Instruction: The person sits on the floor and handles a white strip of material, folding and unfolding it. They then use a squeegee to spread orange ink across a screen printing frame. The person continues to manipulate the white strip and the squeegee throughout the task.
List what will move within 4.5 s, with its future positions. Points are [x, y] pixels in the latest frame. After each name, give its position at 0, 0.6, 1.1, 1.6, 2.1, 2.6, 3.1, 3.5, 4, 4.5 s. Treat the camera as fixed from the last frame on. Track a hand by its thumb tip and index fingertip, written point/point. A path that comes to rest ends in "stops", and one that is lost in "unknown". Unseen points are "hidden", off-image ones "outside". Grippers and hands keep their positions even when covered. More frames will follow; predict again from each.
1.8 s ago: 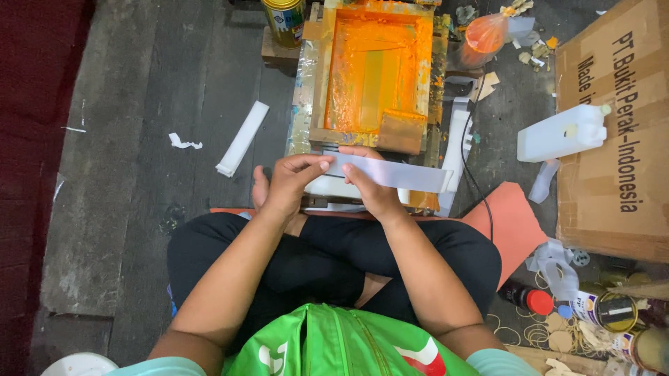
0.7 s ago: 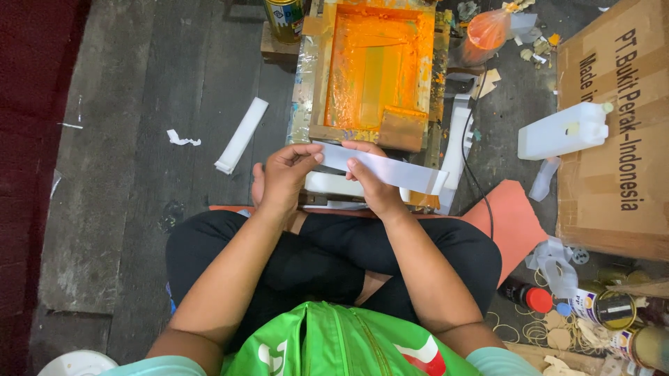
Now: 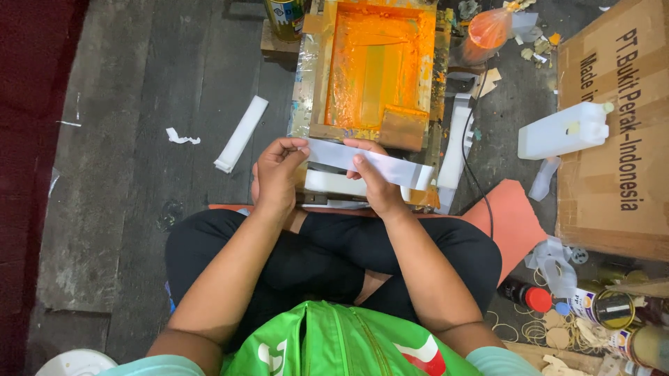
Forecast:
translucent white strip: [370, 164] [353, 159] [333, 153] [313, 145] [321, 142] [313, 140] [304, 158] [304, 162] [308, 156] [303, 147]
left hand: [310, 149]/[306, 140] [295, 146]/[290, 139] [279, 144]/[270, 138] [259, 137]/[245, 130] [264, 131]/[268, 106] [274, 139]/[280, 109] [330, 162]/[330, 135] [337, 165]/[340, 169] [329, 150]/[320, 146] [312, 141]/[310, 138]
right hand: [357, 158]/[346, 142] [360, 156]/[349, 141] [363, 154]/[352, 139] [363, 154]/[352, 138] [364, 153]/[354, 138] [368, 150]/[360, 136] [348, 160]/[338, 146] [336, 168]/[329, 153] [346, 162]/[338, 148] [359, 155]/[352, 143]

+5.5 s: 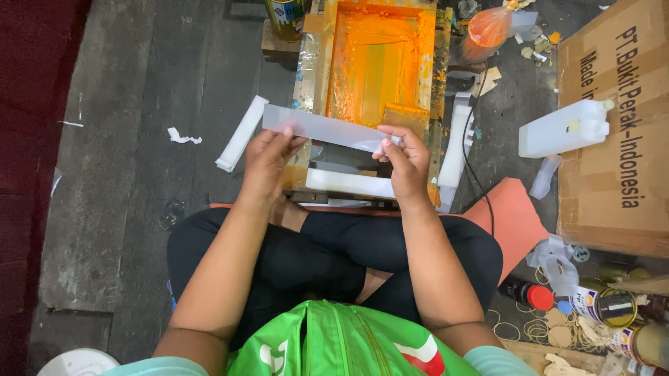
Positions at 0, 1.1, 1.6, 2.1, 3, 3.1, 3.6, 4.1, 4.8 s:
translucent white strip: [329, 129] [314, 124] [338, 123] [344, 139] [367, 154] [369, 149] [369, 122] [366, 120] [369, 114]
wooden screen printing frame with orange ink: [376, 69] [376, 69] [376, 69] [376, 69] [377, 32] [378, 29] [388, 23] [384, 24] [385, 28]
left hand: [289, 130]/[294, 129] [302, 133]/[304, 131] [326, 145]/[328, 138] [337, 161]/[339, 152] [340, 197]/[344, 194] [344, 189]/[350, 188] [356, 144]/[358, 140] [371, 183]/[363, 154] [376, 172]/[364, 140]
right hand: [387, 140]/[382, 127] [346, 168]/[348, 161] [334, 179]/[335, 177] [370, 160]/[373, 122] [398, 84]/[410, 59] [399, 77]/[413, 49] [400, 71]/[416, 44] [401, 73]/[415, 51] [400, 76]/[415, 56]

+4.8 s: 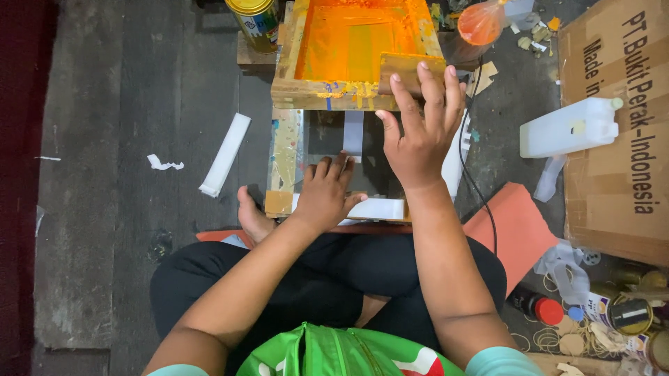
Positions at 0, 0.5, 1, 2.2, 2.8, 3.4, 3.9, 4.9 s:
wooden screen printing frame with orange ink: [360, 48] [359, 49] [359, 50] [359, 70] [357, 83] [355, 97] [357, 87] [358, 88]
wooden squeegee: [410, 73] [410, 73] [410, 73] [410, 73] [410, 73] [386, 157] [379, 113] [359, 120]
left hand: [365, 196]/[351, 160] [366, 198]/[354, 162] [367, 197]/[355, 161] [338, 159]/[313, 119] [347, 174]/[316, 133] [340, 201]/[310, 159] [336, 164]/[308, 126] [331, 160]/[306, 123]
right hand: [380, 100]/[394, 80] [380, 102]/[393, 81] [382, 102]/[394, 82] [374, 150]/[376, 113] [370, 167]/[370, 122] [379, 168]/[376, 134] [389, 119]/[390, 121] [358, 128]/[351, 110]

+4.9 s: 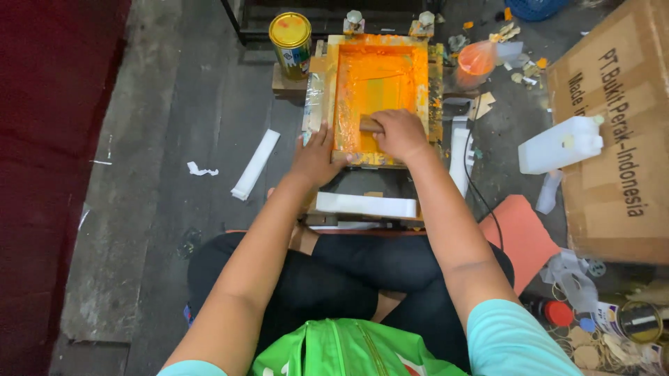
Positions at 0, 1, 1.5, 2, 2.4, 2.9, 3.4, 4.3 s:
wooden squeegee: [378, 124] [381, 111] [380, 111] [379, 146] [383, 123] [381, 114] [379, 147] [379, 113]
left hand: [353, 158]/[332, 128] [353, 148]/[333, 122] [354, 129]/[336, 104] [348, 171]/[330, 144] [349, 168]/[331, 140] [348, 144]/[332, 120] [348, 164]/[332, 141] [349, 143]/[333, 119]
right hand: [377, 133]/[370, 118] [383, 118]/[373, 105] [381, 121]/[373, 97] [377, 152]/[369, 147] [390, 130]/[378, 121] [386, 123]/[375, 102] [374, 156]/[368, 141] [381, 120]/[372, 103]

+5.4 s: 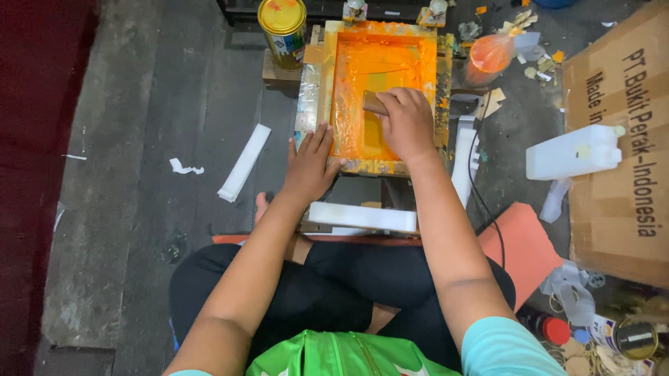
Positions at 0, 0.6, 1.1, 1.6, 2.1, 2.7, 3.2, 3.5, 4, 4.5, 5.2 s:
wooden squeegee: [384, 104] [378, 134] [377, 133] [376, 115] [374, 156] [380, 109] [377, 130] [376, 158] [380, 110] [378, 121] [386, 109]
left hand: [346, 159]/[331, 129] [344, 162]/[329, 132] [343, 169]/[328, 142] [344, 147]/[331, 123] [342, 175]/[329, 149] [345, 153]/[331, 127] [346, 159]/[330, 129] [345, 171]/[330, 142] [345, 153]/[333, 136] [345, 154]/[331, 127] [344, 153]/[331, 124]
right hand: [387, 115]/[378, 97] [371, 142]/[367, 123] [377, 140]/[365, 130] [375, 124]/[366, 105] [366, 163]/[360, 152] [389, 119]/[372, 97] [371, 142]/[368, 122] [368, 165]/[364, 153] [386, 124]/[375, 95] [380, 133]/[373, 110] [391, 121]/[381, 101]

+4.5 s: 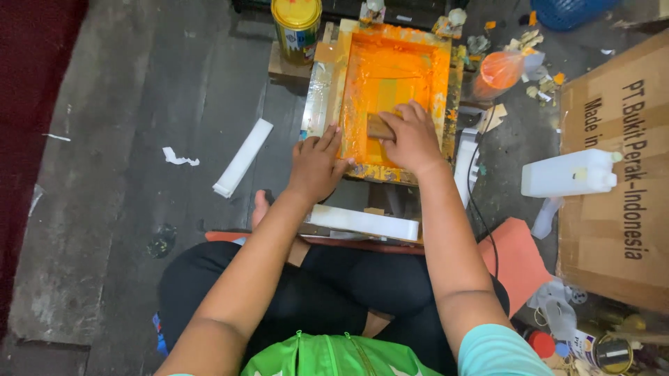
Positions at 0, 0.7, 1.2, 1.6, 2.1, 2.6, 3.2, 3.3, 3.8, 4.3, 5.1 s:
wooden screen printing frame with orange ink: [391, 100] [394, 102] [392, 105] [392, 113] [393, 96] [393, 113] [394, 96] [394, 95] [394, 111] [390, 98] [394, 118]
wooden squeegee: [387, 127] [397, 116] [390, 142] [389, 151] [390, 123] [387, 165] [393, 114] [392, 116] [384, 163] [390, 116] [436, 182]
left hand: [352, 158]/[339, 130] [352, 157]/[340, 127] [349, 165]/[337, 136] [351, 180]/[336, 151] [351, 153]/[340, 124] [349, 183]/[335, 154] [355, 157]/[341, 124] [355, 157]/[341, 123] [353, 181]/[337, 147] [356, 163]/[341, 130] [339, 221]/[325, 183]
right hand: [387, 140]/[381, 116] [401, 129]/[392, 107] [388, 152]/[379, 130] [390, 162]/[378, 146] [394, 132]/[382, 110] [385, 172]/[376, 162] [396, 125]/[389, 104] [393, 128]/[386, 103] [381, 169]/[373, 160] [394, 130]/[384, 105] [428, 192]/[428, 168]

